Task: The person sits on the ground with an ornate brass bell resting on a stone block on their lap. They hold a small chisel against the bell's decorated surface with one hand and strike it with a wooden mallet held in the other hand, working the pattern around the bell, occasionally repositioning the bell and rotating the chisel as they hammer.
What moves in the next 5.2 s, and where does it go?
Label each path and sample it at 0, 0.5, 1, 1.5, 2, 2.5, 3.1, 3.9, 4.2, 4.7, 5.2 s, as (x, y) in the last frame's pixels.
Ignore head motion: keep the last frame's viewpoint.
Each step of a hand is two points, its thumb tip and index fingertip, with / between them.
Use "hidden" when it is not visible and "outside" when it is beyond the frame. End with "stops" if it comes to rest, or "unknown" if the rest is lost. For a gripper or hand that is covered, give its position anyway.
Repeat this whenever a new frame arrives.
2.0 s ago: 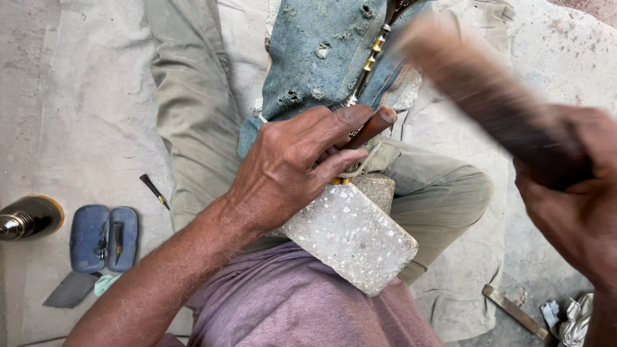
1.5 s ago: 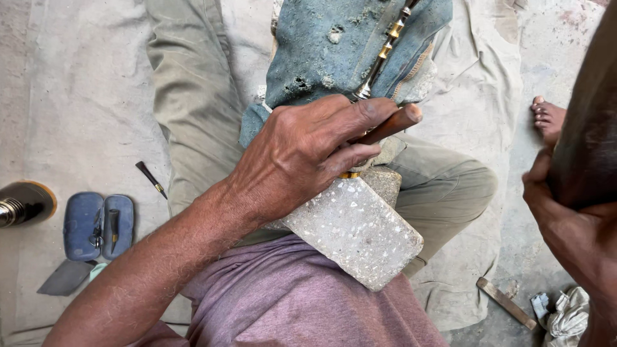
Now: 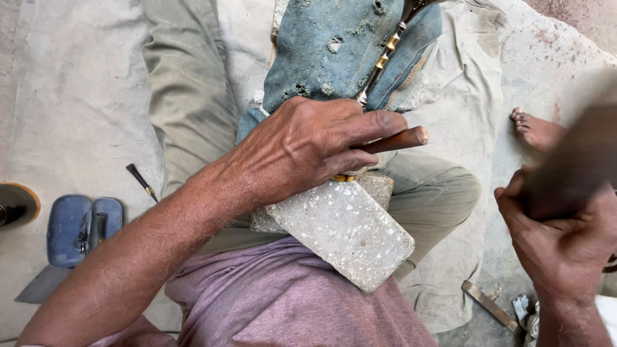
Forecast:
dark wooden mallet stick: (577, 159) (581, 195) (574, 111) (554, 179) (549, 131) (445, 151) (441, 128) (433, 123) (465, 97) (449, 144) (445, 137)
small chisel with brown handle: (390, 142) (391, 144) (368, 120) (374, 122) (369, 131) (353, 137) (337, 142) (339, 137) (342, 138) (344, 145) (348, 141)
left hand: (372, 171)/(407, 120) (373, 167)/(405, 121) (368, 153)/(382, 101) (366, 153)/(374, 102) (371, 156)/(379, 112) (351, 157)/(334, 138) (355, 154)/(341, 135) (352, 156)/(342, 125) (353, 157)/(347, 122) (354, 157)/(348, 129) (355, 157)/(354, 125)
right hand: (507, 190)/(540, 174) (516, 194)/(535, 186) (519, 168)/(540, 147) (530, 151)/(545, 147) (480, 189)/(500, 164) (532, 185)/(535, 153) (547, 161)/(560, 131) (531, 174)/(547, 135) (532, 166)/(551, 143) (537, 182)/(544, 148) (528, 171)/(538, 143)

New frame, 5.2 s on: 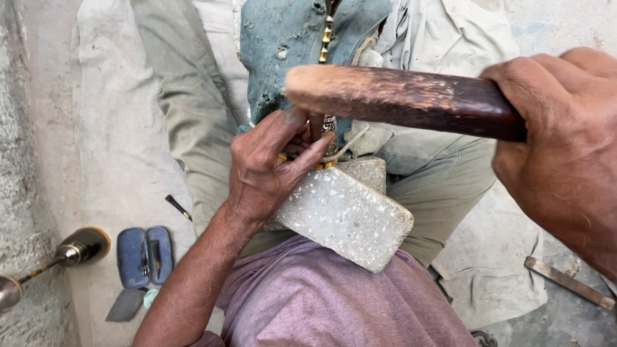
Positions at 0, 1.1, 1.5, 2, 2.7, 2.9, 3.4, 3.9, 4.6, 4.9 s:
dark wooden mallet stick: (405, 98) (507, 57) (379, 51) (365, 59) (489, 83) (462, 139) (474, 155) (488, 183) (470, 130) (492, 128)
small chisel with brown handle: (316, 125) (291, 120) (292, 120) (294, 123) (302, 110) (348, 111) (370, 126) (379, 122) (370, 127) (373, 129)
left hand: (328, 139)/(316, 108) (315, 136)/(294, 102) (317, 136)/(291, 103) (320, 135)/(296, 118) (324, 129)/(308, 89) (353, 142)/(360, 95) (355, 152)/(383, 110) (370, 149)/(401, 110) (358, 153)/(377, 114) (362, 153)/(390, 114)
right hand: (496, 110)/(494, 79) (492, 107)/(501, 68) (470, 82)/(467, 45) (481, 74)/(469, 42) (451, 132)/(472, 99) (421, 183)/(434, 156) (425, 199)/(438, 191) (446, 175)/(462, 172) (431, 179)/(442, 171) (445, 181)/(458, 162)

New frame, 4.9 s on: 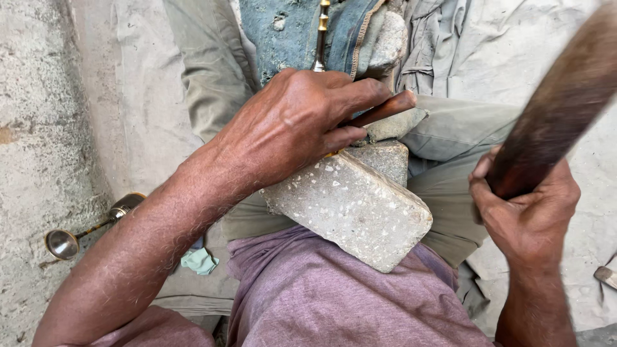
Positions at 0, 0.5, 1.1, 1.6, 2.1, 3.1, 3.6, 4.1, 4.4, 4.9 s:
dark wooden mallet stick: (554, 111) (481, 137) (551, 140) (475, 139) (555, 134) (554, 159) hidden hidden hidden outside
small chisel with brown handle: (380, 112) (380, 112) (382, 114) (382, 116) (381, 118) (387, 123) (268, 87) (288, 92) (316, 80) (332, 81)
left hand: (366, 141)/(401, 94) (369, 137)/(401, 88) (373, 138)/(417, 93) (371, 135)/(403, 92) (372, 136)/(396, 101) (369, 148)/(393, 108) (282, 123)/(273, 80) (295, 126)/(290, 78) (319, 112)/(316, 59) (332, 117)/(334, 41)
right hand: (480, 175)/(500, 153) (479, 173)/(489, 159) (473, 180)/(497, 160) (477, 171)/(485, 155) (484, 175)/(509, 166) (463, 176)/(475, 170) (442, 170)/(447, 146) (423, 142)/(416, 128) (440, 154)/(437, 153) (503, 158)/(547, 124)

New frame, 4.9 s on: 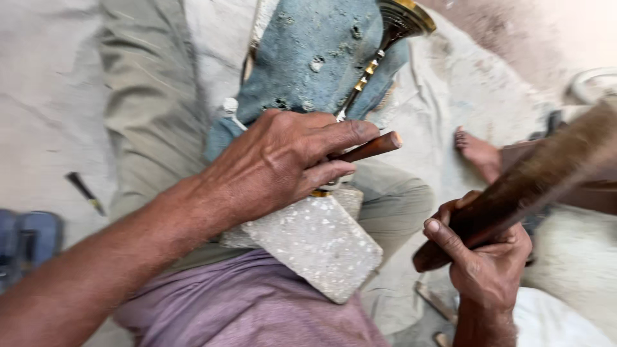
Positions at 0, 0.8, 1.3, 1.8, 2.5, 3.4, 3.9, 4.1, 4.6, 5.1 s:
dark wooden mallet stick: (525, 188) (536, 181) (470, 198) (488, 201) (512, 216) (499, 254) (529, 282) (524, 287) (437, 228) hidden
small chisel with brown handle: (364, 150) (369, 157) (370, 161) (371, 165) (372, 169) (371, 174) (371, 176) (374, 176) (374, 180) (271, 142)
left hand: (353, 177)/(379, 124) (355, 183)/(382, 137) (353, 186)/(381, 144) (349, 190)/(388, 154) (347, 194)/(384, 157) (344, 194)/(388, 161) (347, 197)/(389, 161) (346, 193)/(385, 163) (350, 192)/(395, 161) (269, 166)/(276, 134)
right hand: (433, 222)/(458, 206) (458, 229)/(480, 213) (450, 230)/(474, 222) (449, 234)/(468, 226) (449, 245)/(468, 244) (432, 252)/(460, 257) (439, 249)/(455, 252) (452, 255)/(478, 256) (409, 259)/(435, 255) (372, 213)/(380, 197)

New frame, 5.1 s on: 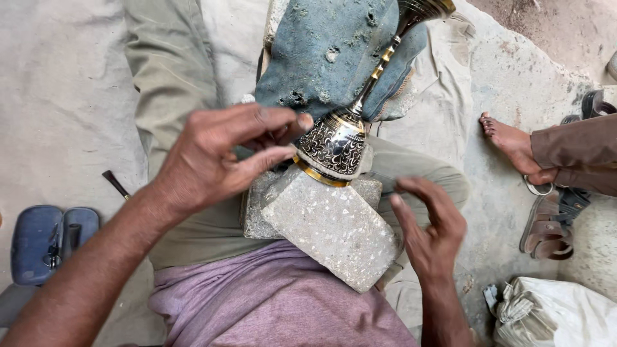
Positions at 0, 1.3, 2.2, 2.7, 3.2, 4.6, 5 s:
dark wooden mallet stick: hidden hidden (477, 143) (502, 145) (456, 161) (478, 207) (431, 186)
small chisel with brown handle: (292, 131) (382, 113) (411, 129) (410, 130) (408, 135) (410, 146) (410, 151)
left hand: (290, 155)/(297, 122) (377, 146)/(380, 111) (392, 158)/(420, 124) (392, 156)/(424, 116) (388, 156)/(417, 122) (392, 163)/(421, 136) (386, 171)/(420, 142)
right hand: (394, 201)/(402, 184) (354, 186)/(345, 176) (428, 194)/(442, 176) (446, 197)/(458, 182) (433, 196)/(442, 191) (443, 203)/(458, 197) (418, 202)/(427, 197)

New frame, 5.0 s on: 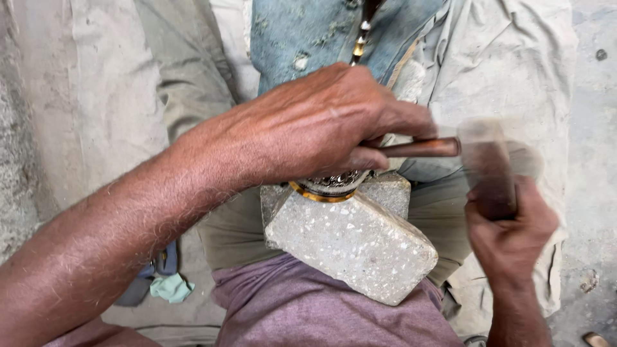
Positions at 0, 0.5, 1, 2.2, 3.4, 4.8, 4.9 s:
dark wooden mallet stick: (490, 172) (556, 183) (485, 166) (518, 135) (529, 129) (490, 154) (557, 190)
small chisel with brown handle: (415, 149) (415, 150) (418, 156) (417, 129) (402, 139) (405, 149) (407, 151)
left hand: (387, 178)/(428, 136) (392, 177)/(427, 140) (398, 177)/(449, 137) (398, 157)/(422, 117) (380, 167)/(412, 117) (383, 172)/(402, 135) (383, 176)/(412, 136)
right hand: (474, 191)/(484, 186) (475, 199)/(493, 187) (463, 204)/(472, 194) (474, 175)/(485, 169) (512, 189)/(523, 182) (478, 188)/(490, 188) (493, 195)/(512, 185)

